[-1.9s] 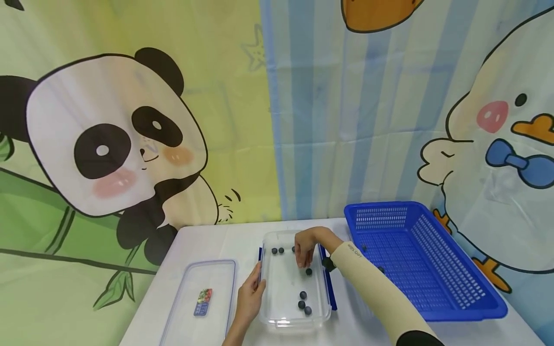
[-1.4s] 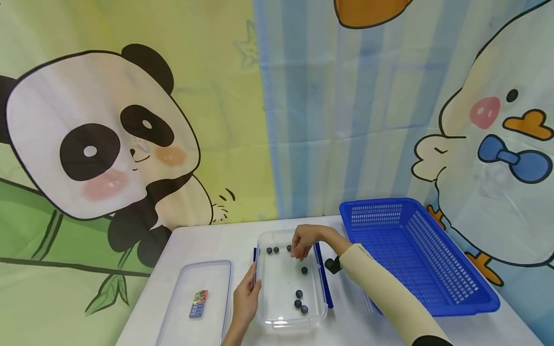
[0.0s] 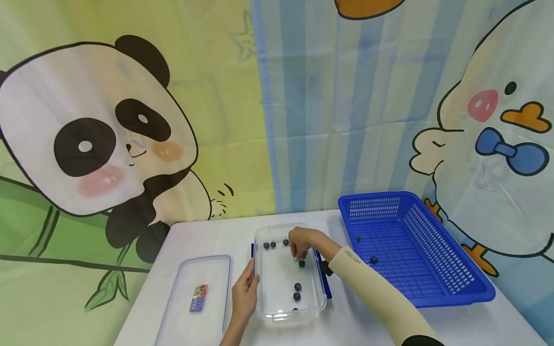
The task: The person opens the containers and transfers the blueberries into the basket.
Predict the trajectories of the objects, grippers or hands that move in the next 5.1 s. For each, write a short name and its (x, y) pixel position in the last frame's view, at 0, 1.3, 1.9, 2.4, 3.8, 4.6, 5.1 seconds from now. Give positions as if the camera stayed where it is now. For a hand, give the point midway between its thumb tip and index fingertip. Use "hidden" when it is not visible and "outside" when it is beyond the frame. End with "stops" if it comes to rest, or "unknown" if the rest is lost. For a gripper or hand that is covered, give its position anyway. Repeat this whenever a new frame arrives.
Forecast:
blueberry: (273, 245) (273, 245) (273, 245) (271, 247) (270, 232) (381, 239) (390, 245)
right hand: (295, 260) (284, 235) (281, 238) (272, 247) (271, 232) (387, 241) (369, 225)

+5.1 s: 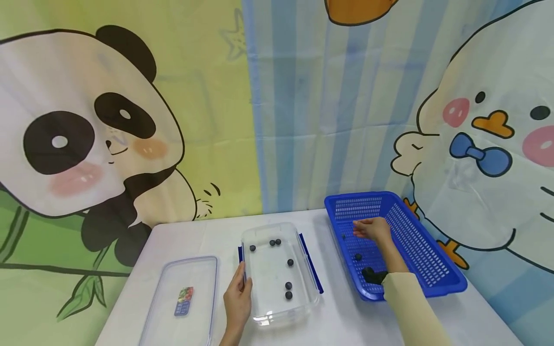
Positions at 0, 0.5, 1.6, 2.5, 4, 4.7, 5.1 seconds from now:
blueberry: (376, 242) (386, 249) stops
blueberry: (253, 248) (253, 248) (253, 249) (255, 248) (360, 237) (359, 244) (359, 244)
right hand: (355, 224) (284, 224) (252, 247) (252, 249) (360, 238) (353, 230) (338, 222)

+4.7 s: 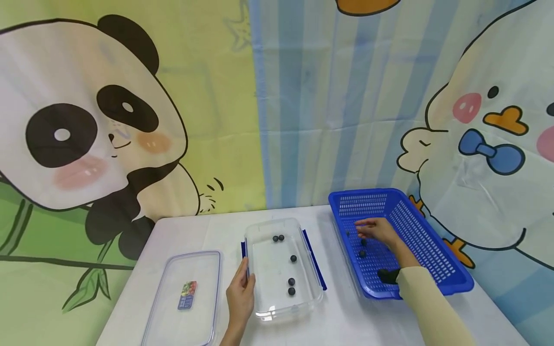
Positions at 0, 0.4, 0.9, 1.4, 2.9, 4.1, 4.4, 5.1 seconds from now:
blueberry: (293, 259) (293, 259) (293, 259) (293, 259) (293, 259) (293, 259) (287, 265) (278, 262)
right hand: (358, 227) (343, 220) (289, 234) (287, 254) (286, 228) (287, 248) (285, 253) (276, 265)

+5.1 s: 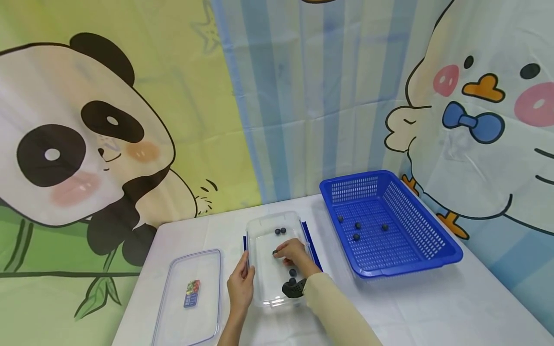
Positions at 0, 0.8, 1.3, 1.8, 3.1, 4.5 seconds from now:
blueberry: (275, 254) (268, 245) (351, 216) (366, 255) stops
right hand: (274, 256) (266, 244) (348, 217) (360, 230) (285, 294) (292, 295)

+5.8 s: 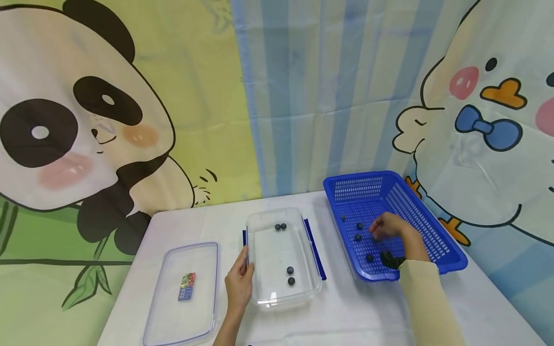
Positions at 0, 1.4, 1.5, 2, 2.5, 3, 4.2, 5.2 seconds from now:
right hand: (373, 236) (285, 264) (283, 262) (282, 264) (282, 262) (283, 271) stops

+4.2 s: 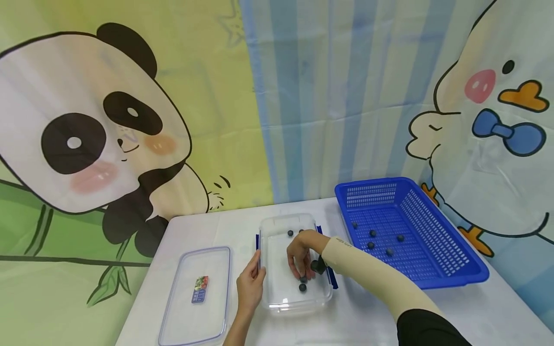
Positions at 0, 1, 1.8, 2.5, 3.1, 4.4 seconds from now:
blueberry: (303, 279) (299, 276) (376, 215) (393, 243) stops
right hand: (300, 278) (296, 276) (376, 217) (393, 235) (311, 256) (300, 288)

